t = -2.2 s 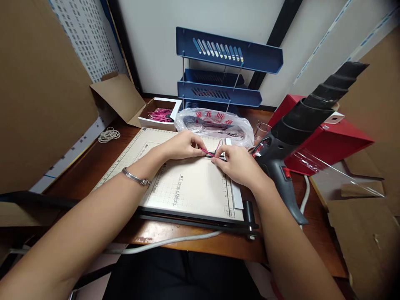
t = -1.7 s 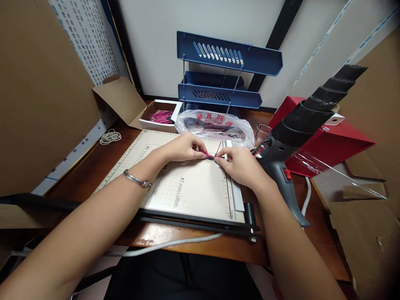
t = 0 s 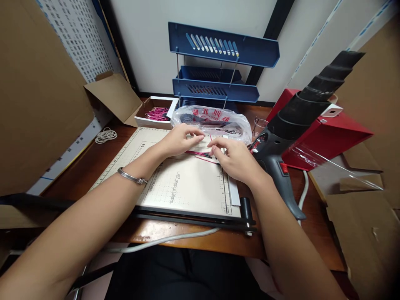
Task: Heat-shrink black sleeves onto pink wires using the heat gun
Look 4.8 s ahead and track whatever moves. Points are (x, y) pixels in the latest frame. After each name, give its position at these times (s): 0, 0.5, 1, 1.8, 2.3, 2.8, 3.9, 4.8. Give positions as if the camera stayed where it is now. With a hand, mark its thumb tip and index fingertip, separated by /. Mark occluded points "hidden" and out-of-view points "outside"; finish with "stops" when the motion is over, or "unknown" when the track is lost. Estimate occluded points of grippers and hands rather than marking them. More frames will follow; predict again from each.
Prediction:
left hand: (204, 138)/(205, 139) (200, 147)/(202, 147) (204, 148)/(203, 149) (202, 151)/(201, 153) (203, 150)/(201, 153) (204, 154)/(202, 153) (204, 144)/(202, 147) (205, 154)/(202, 154)
right hand: (215, 148)/(206, 148) (219, 137)/(216, 141) (216, 146)/(217, 147) (204, 157)/(203, 159) (203, 160)/(201, 159) (211, 151)/(209, 153) (219, 144)/(215, 147) (219, 147)/(214, 150)

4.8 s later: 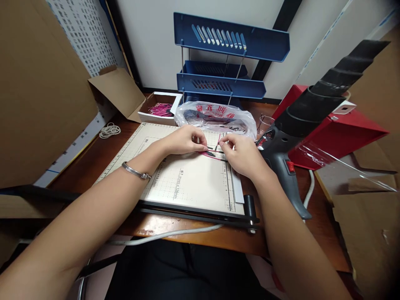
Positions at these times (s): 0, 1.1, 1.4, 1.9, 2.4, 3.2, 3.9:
bunch of pink wires with black sleeves: (210, 154) (210, 153) (210, 153) (208, 152) (202, 153) stops
right hand: (223, 144)/(217, 146) (218, 147)/(213, 149) (217, 146)/(213, 150) (213, 148)/(211, 155) (206, 151)/(203, 160) (207, 147)/(205, 156) (208, 152)/(205, 158)

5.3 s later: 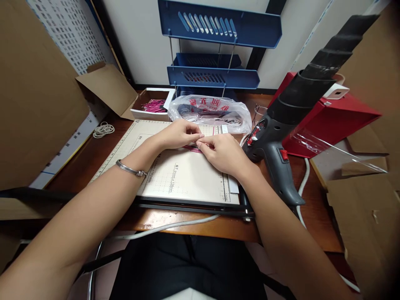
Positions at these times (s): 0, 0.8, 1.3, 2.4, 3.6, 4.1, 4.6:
bunch of pink wires with black sleeves: (195, 148) (199, 148) (198, 148) (198, 148) (201, 147) (200, 147) (203, 148)
left hand: (203, 138)/(200, 143) (203, 136)/(199, 142) (202, 134)/(199, 139) (211, 134)/(211, 133) (198, 143)/(197, 144) (194, 146)/(192, 146) (203, 148)/(201, 149)
right hand: (200, 144)/(199, 154) (207, 137)/(204, 146) (223, 121)/(214, 126) (209, 138)/(207, 118) (210, 145)/(209, 146) stops

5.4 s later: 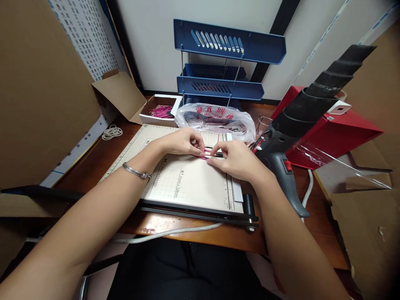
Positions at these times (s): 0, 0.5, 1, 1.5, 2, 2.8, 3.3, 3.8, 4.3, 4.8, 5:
bunch of pink wires with black sleeves: (208, 154) (209, 155) (211, 155) (214, 155) (212, 155) (214, 156) (216, 154) stops
left hand: (205, 156)/(202, 155) (211, 151)/(202, 149) (204, 148)/(203, 147) (209, 149)/(210, 151) (214, 143)/(212, 142) (219, 153)/(219, 143) (215, 162)/(225, 143) (220, 162)/(225, 143) (225, 162)/(225, 144) (217, 162)/(224, 143) (218, 161)/(224, 144)
right hand: (211, 158)/(212, 157) (219, 158)/(217, 159) (225, 148)/(222, 150) stops

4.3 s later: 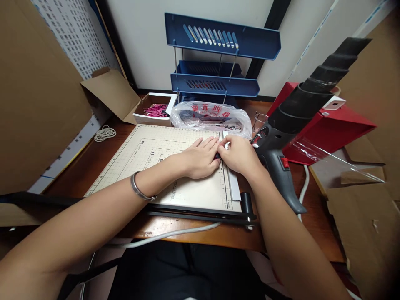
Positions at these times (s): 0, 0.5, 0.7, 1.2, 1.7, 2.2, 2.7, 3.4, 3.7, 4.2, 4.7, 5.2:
left hand: (222, 161)/(221, 142) (214, 161)/(221, 142) (215, 160)/(221, 142) (219, 159)/(220, 142) (219, 159)/(221, 143) (221, 159)/(221, 143) (222, 159)/(223, 142) (218, 155)/(216, 150) (216, 150)/(214, 152) (211, 146)/(211, 150) (212, 148)/(214, 147) (211, 150)/(215, 152)
right hand: (221, 147)/(219, 149) (220, 146)/(218, 150) (221, 146)/(218, 150) (219, 146)/(217, 151) (220, 146)/(217, 150) (226, 137)/(227, 145) (268, 163)/(288, 149) (270, 167)/(274, 160) (270, 164)/(306, 146) (217, 142)/(225, 134) (221, 144)/(221, 137) (218, 148)/(219, 138)

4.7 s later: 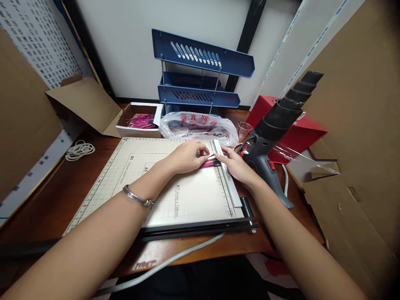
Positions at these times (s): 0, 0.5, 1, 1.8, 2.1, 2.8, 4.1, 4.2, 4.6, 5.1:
bunch of pink wires with black sleeves: (209, 163) (207, 165) (210, 173) (210, 169) (212, 167) (213, 167) (213, 166) (213, 167) (210, 169) (213, 166)
left hand: (208, 158)/(209, 156) (207, 160)/(211, 162) (214, 163)/(211, 163) (213, 172)/(212, 163) (208, 170)/(212, 163) (215, 167)/(212, 163) (215, 166)/(212, 164) (215, 167)/(212, 164) (213, 166)/(210, 164) (220, 172)/(211, 165)
right hand: (215, 153)/(213, 147) (213, 157)/(211, 147) (215, 153)/(214, 147) (214, 156)/(212, 146) (216, 158)/(213, 148) (214, 159)/(213, 148) (213, 160)/(212, 148) (214, 160)/(212, 148) stops

